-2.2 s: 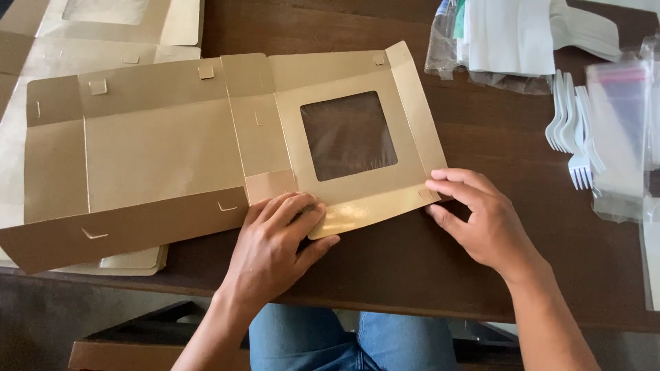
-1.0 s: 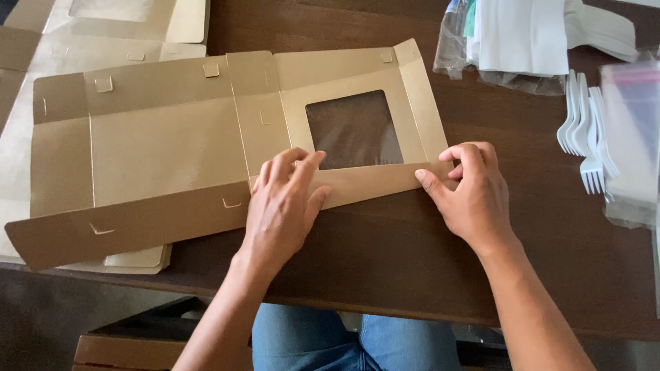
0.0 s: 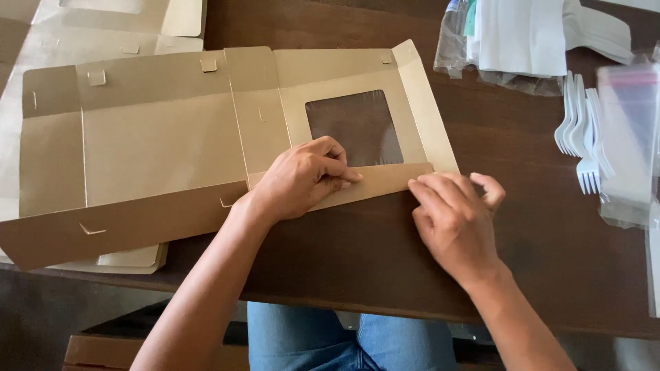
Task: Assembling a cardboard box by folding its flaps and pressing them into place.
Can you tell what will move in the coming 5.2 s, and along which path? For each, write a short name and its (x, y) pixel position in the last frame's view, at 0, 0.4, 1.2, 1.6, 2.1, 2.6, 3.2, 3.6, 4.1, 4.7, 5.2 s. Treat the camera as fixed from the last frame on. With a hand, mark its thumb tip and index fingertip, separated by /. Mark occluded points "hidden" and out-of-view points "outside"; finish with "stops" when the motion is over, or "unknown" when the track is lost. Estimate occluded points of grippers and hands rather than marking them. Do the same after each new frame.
left hand: (344, 183)/(352, 183) (341, 178)/(352, 180) (338, 176)/(339, 179) (316, 184)/(304, 157) stops
right hand: (429, 201)/(410, 188) (387, 213)/(373, 196) (353, 227)/(338, 207) (351, 226)/(334, 203) (323, 234)/(306, 208) (354, 227)/(339, 205) (423, 210)/(407, 187) (440, 204)/(426, 186) (442, 200)/(431, 185) (384, 216)/(373, 199) (325, 228)/(317, 211)

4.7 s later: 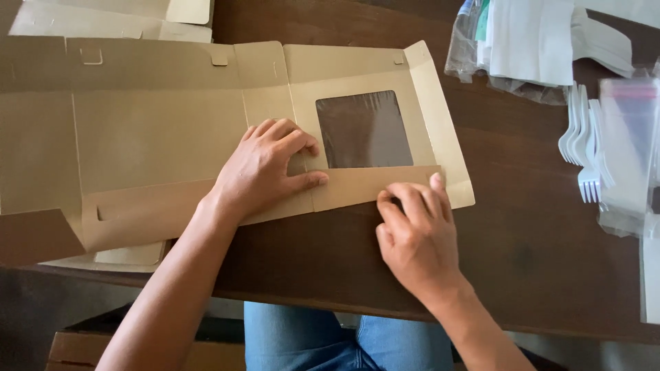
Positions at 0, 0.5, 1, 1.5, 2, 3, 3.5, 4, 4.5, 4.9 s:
right hand: (392, 217)/(382, 201) (333, 228)/(326, 210) (331, 226)/(314, 209) (382, 218)/(366, 202) (432, 211)/(413, 191) (379, 215)/(367, 199) (318, 226)/(308, 210) (327, 230)/(312, 210) (375, 220)/(357, 202) (418, 213)/(398, 193)

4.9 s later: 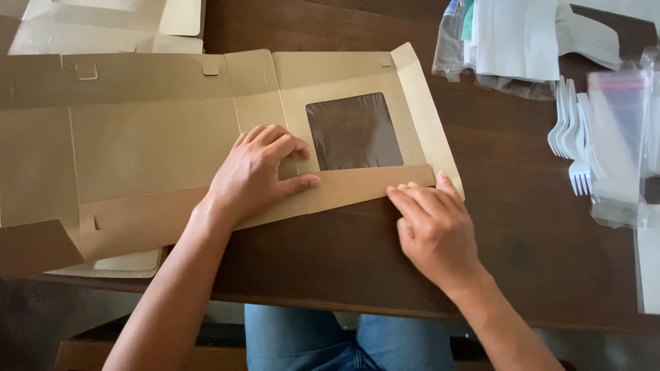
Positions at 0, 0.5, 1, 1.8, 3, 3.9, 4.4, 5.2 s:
right hand: (410, 211)/(389, 192) (439, 203)/(422, 187) (444, 202)/(430, 186) (374, 217)/(359, 206) (382, 217)/(364, 204) (441, 203)/(427, 188) (413, 207)/(400, 193) (347, 225)/(335, 211)

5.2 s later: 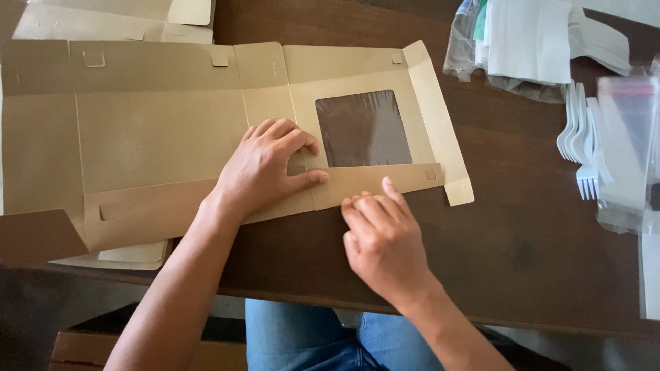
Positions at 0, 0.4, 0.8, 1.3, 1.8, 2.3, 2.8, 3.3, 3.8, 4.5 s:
right hand: (355, 222)/(343, 207) (323, 231)/(307, 212) (333, 230)/(316, 210) (405, 213)/(388, 194) (444, 207)/(426, 187) (456, 207)/(442, 187) (427, 209)/(413, 191) (370, 219)/(358, 203) (321, 236)/(310, 208) (356, 225)/(339, 201)

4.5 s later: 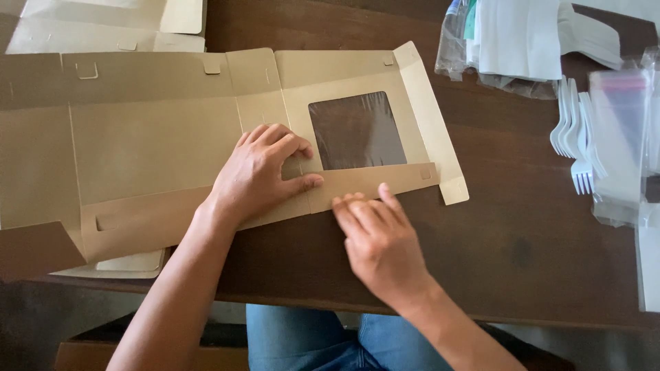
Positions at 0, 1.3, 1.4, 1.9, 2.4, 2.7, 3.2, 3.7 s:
right hand: (352, 226)/(335, 203) (446, 205)/(430, 185) (454, 206)/(436, 185) (431, 206)/(420, 189) (372, 216)/(362, 206) (330, 227)/(324, 221) (327, 236)/(311, 218) (408, 213)/(392, 197)

